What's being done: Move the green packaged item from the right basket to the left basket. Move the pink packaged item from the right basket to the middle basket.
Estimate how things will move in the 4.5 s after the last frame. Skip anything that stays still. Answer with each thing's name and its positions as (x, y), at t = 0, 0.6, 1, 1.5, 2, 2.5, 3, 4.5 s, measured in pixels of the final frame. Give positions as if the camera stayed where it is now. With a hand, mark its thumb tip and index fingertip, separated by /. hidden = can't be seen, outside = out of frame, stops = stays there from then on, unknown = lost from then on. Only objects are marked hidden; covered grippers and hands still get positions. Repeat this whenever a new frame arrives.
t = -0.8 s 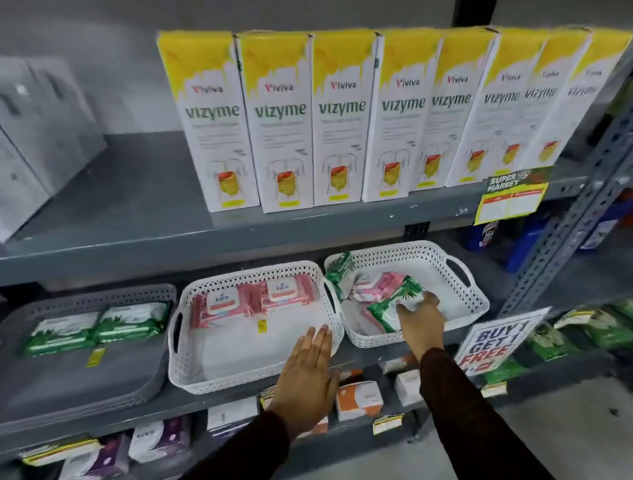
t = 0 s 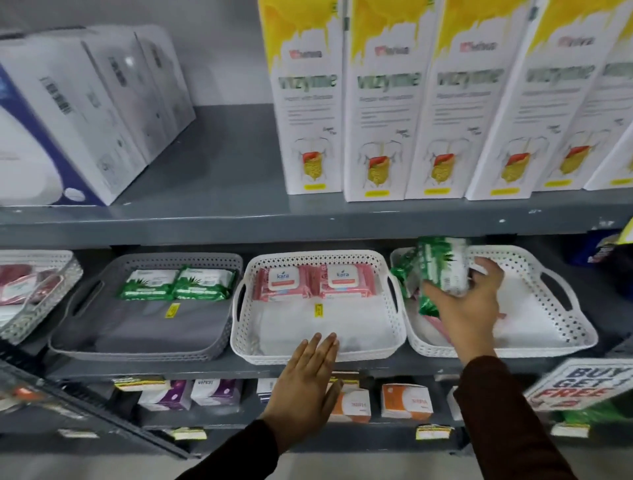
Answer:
green wipes pack: (443, 273) (185, 287) (179, 302) (194, 302) stops
green wipes pack: (405, 272) (405, 272) (405, 272) (400, 265) (419, 267) (316, 266) (127, 291) (137, 305)
pink wipes pack: (453, 290) (453, 290) (453, 290) (453, 290) (453, 290) (453, 290) hidden (440, 281)
left hand: (340, 379)/(336, 341) (162, 378)/(158, 343) (177, 375)/(180, 344) (305, 374)/(301, 341) (318, 372)/(313, 342) (202, 357)/(194, 337) (101, 372)/(107, 349) (308, 372)/(310, 347)
right hand: (426, 285)/(474, 261) (175, 310)/(188, 286) (181, 296)/(188, 285) (398, 274)/(399, 284) (409, 265)/(410, 269) (312, 279)/(313, 265) (143, 314)/(135, 288) (431, 288)/(464, 289)

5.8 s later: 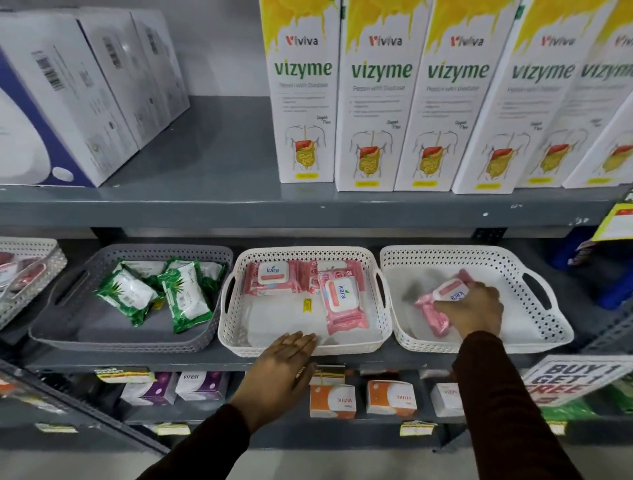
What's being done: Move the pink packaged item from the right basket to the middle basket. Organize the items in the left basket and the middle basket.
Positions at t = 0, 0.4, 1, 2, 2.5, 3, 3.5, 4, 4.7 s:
green wipes pack: (184, 295) (184, 295) (184, 295) (184, 295) (184, 295) (175, 308) (172, 301) (182, 303) (182, 303)
green wipes pack: (127, 293) (127, 293) (127, 293) (127, 293) (132, 296) (114, 311) (108, 302) (113, 301) (113, 301)
pink wipes pack: (342, 300) (339, 297) (334, 294) (326, 301) stops
pink wipes pack: (447, 301) (286, 292) (280, 301) stops
left hand: (313, 364)/(317, 339) (260, 361)/(266, 337) (263, 302)/(284, 272) (276, 307)/(276, 297) (125, 306)/(144, 279) (104, 309)/(120, 292) (116, 281)/(120, 260) (140, 283)/(142, 264) (283, 287)/(278, 265)
right hand: (432, 306)/(464, 287) (289, 322)/(282, 274) (316, 300)/(345, 286) (330, 312)/(319, 290) (192, 296)/(200, 286) (186, 312)/(166, 296) (154, 290)/(168, 265) (155, 282)/(172, 262) (315, 284)/(323, 264)

